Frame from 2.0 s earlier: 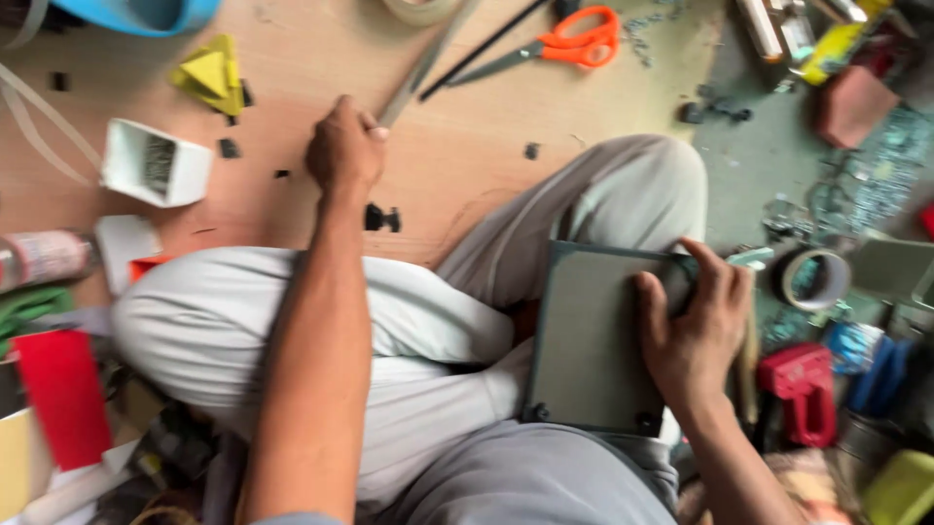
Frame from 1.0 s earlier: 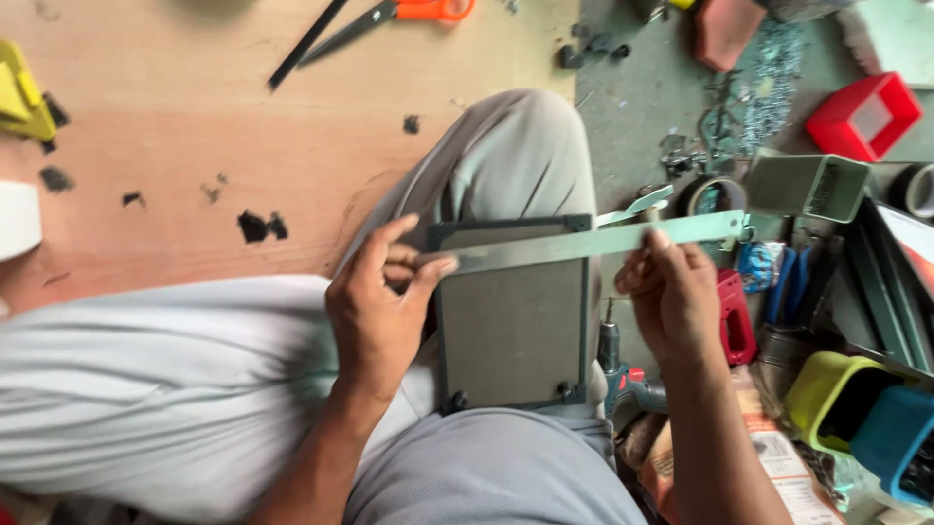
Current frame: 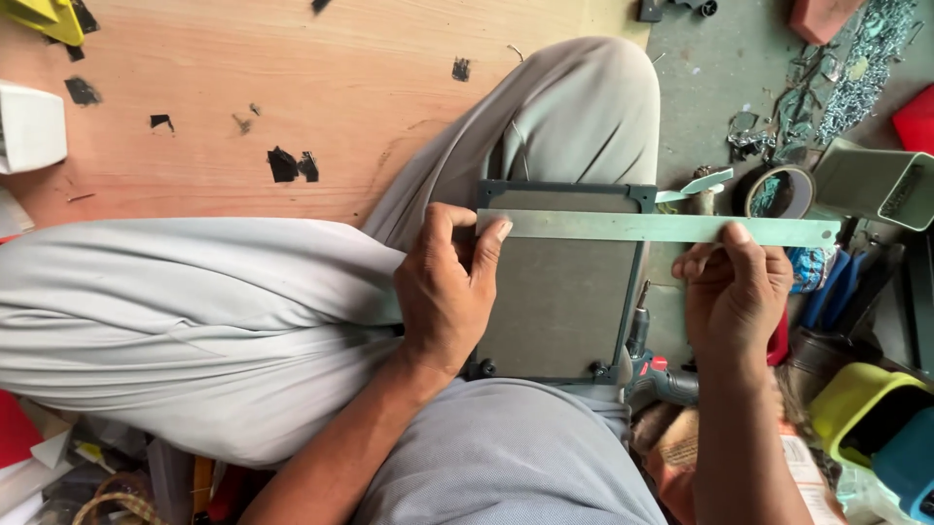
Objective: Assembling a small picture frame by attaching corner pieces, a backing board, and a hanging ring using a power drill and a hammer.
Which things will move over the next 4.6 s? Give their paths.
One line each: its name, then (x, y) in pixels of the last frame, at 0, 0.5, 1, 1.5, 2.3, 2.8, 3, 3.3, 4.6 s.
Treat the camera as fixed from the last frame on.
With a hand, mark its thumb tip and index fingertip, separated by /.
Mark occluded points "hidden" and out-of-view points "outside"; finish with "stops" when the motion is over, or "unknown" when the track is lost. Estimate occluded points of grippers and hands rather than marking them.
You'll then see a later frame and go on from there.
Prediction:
steel ruler: (657, 227) (659, 222) (665, 216) (652, 212) (564, 230) (561, 218) (560, 214) (559, 210) (702, 168)
left hand: (507, 222)/(472, 227) (506, 219)/(473, 225) (512, 217)/(478, 224) (515, 217)/(481, 222) (521, 221)/(486, 228) (515, 217)/(482, 222) (514, 217)/(480, 221) (514, 216)/(481, 219) (523, 224)/(487, 215)
right hand: (742, 233)/(721, 257) (700, 231)/(701, 226) (676, 91)/(682, 78) (718, 109)/(729, 99) (631, 218)/(636, 213) (603, 211)/(611, 197) (600, 204)/(607, 194) (596, 210)/(602, 200) (803, 197)/(802, 206)

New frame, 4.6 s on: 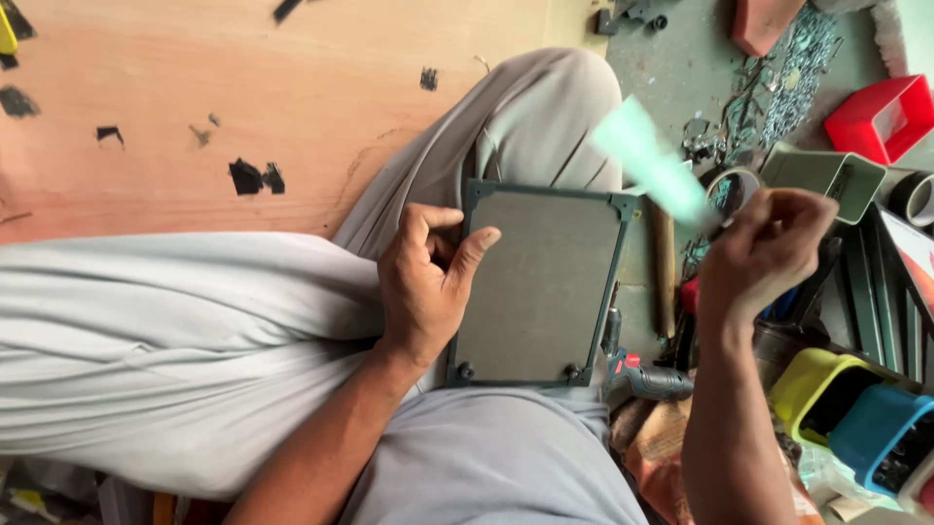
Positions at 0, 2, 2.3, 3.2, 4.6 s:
steel ruler: (664, 175) (701, 156) stops
small black picture frame: (540, 284) (553, 308) (553, 308) (546, 300) (541, 304)
metal hanging ring: hidden hidden hidden (571, 284) (556, 207)
left hand: (491, 234)/(455, 227) (436, 215)/(421, 186) (451, 219)/(434, 179) (523, 247)/(518, 197) (526, 244)/(526, 200)

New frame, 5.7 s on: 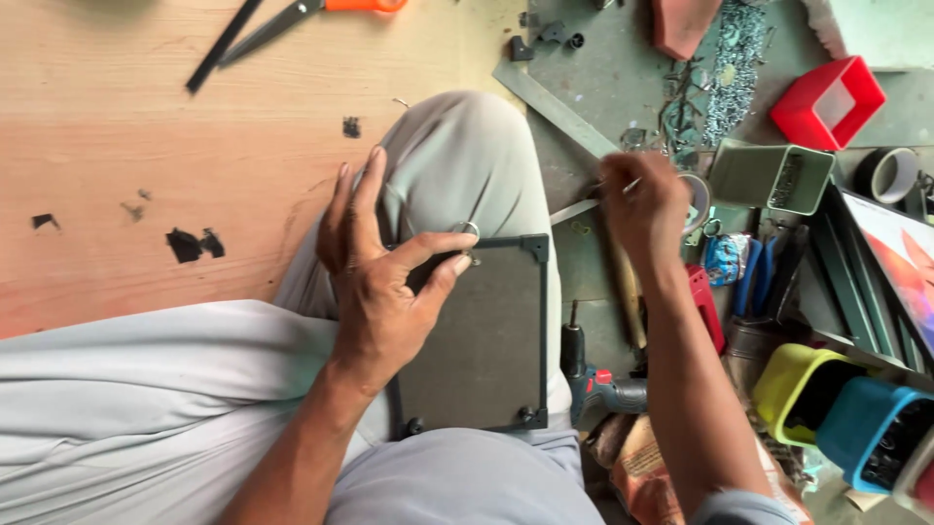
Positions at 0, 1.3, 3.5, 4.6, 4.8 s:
small black picture frame: (473, 335) (469, 338) (458, 334) (448, 350) (450, 351)
right hand: (614, 169)/(617, 162) (734, 79)/(743, 73) unknown

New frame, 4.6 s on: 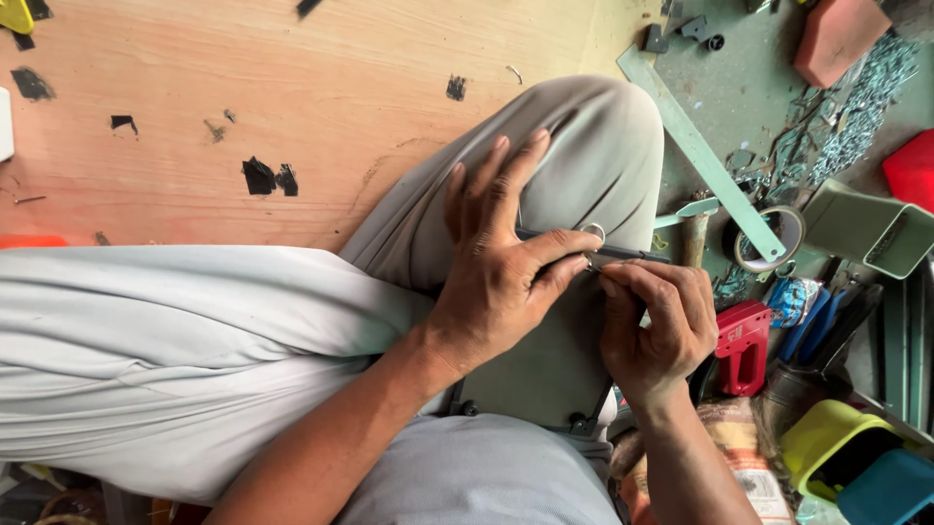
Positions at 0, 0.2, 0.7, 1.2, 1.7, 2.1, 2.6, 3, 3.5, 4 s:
small black picture frame: (543, 343) (544, 344) (547, 343) (554, 343) (552, 343) (552, 351) (546, 357) (550, 353) (553, 362) (556, 360)
metal hanging ring: (594, 238) (595, 239) (594, 239) (593, 242) (594, 238) (593, 246) (583, 252) (588, 249) (592, 260) (595, 258)
wooden-handled hammer: (695, 245) (695, 245) (695, 245) (695, 245) (723, 297) (807, 443) (684, 367) (835, 366) (693, 331) (702, 328)
left hand: (581, 268)/(592, 244) (584, 268)/(591, 243) (579, 258)/(588, 264) (592, 279)/(585, 274) (594, 279)/(586, 270) (594, 286)/(587, 278) (584, 286)/(573, 278) (586, 287)/(578, 280) (583, 292)/(593, 259) (580, 284)/(596, 266)
right hand: (607, 269)/(616, 269) (609, 269)/(615, 271) (604, 269)/(613, 261) (730, 270)/(748, 254) (714, 303)/(736, 257) (761, 388)/(761, 347) (727, 385)/(723, 374) (784, 362)/(792, 339) (692, 338)/(713, 313) (683, 223)/(692, 210)

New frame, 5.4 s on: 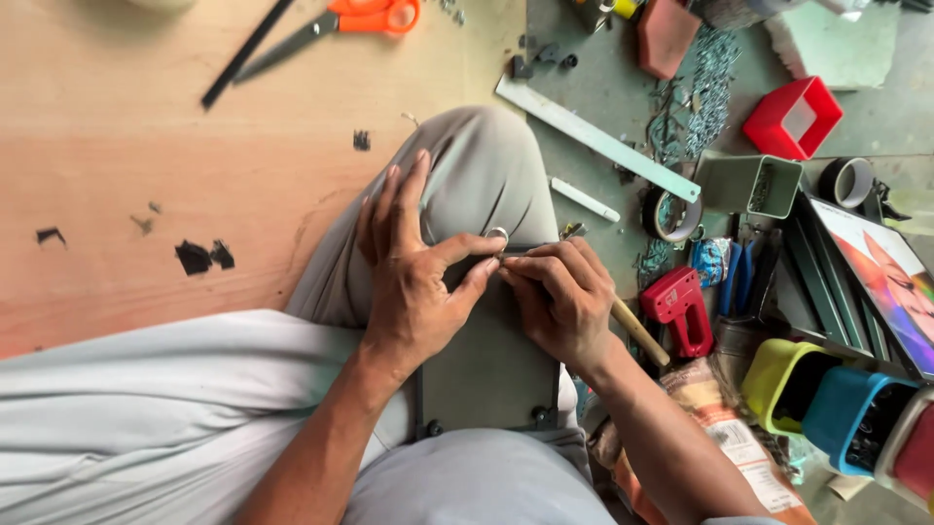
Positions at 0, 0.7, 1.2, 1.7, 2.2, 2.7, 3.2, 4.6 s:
small black picture frame: (489, 347) (490, 341) (492, 340) (499, 347) (477, 333) (472, 346) (473, 353) (464, 351)
small metal screw: hidden hidden hidden hidden hidden (505, 268) (491, 262) (482, 263)
right hand: (505, 267)/(514, 261) (588, 155)/(589, 143) (534, 62)/(529, 51) (526, 34)/(524, 12) (648, 201)/(659, 203) (515, 270)/(519, 260) (498, 272)/(501, 258) (496, 275)/(492, 263)

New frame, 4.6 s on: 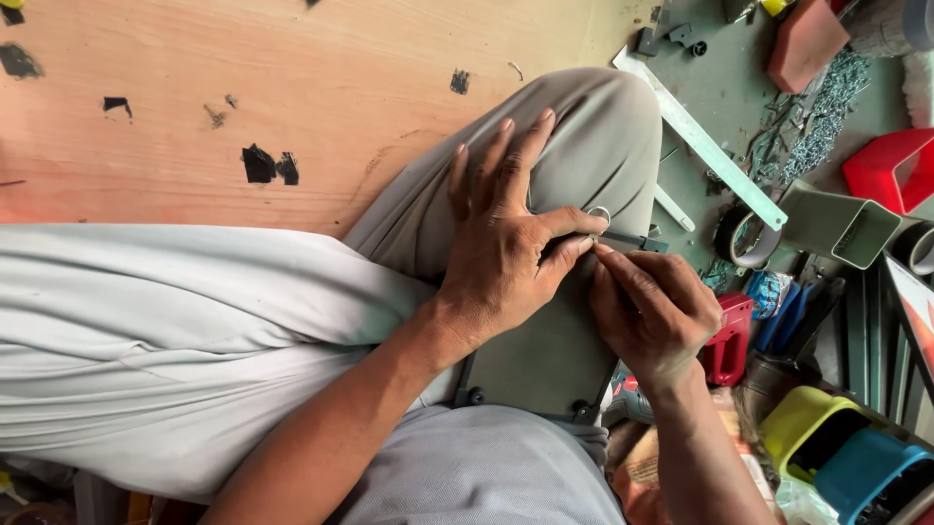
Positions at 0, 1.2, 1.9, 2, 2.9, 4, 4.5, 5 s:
small black picture frame: (549, 330) (559, 322) (559, 324) (557, 320) (561, 326) (569, 324) (573, 315) (566, 323)
wooden-handled hammer: hidden (701, 309) (713, 268) (676, 293) (667, 340) stops
cordless power drill: (630, 397) (630, 397) (630, 397) (630, 397) (818, 377) hidden hidden (770, 350)
right hand: (603, 259)/(608, 246) (753, 348)/(753, 318) (702, 301)/(722, 287) (677, 324)/(700, 298) (758, 416)/(763, 403) unknown

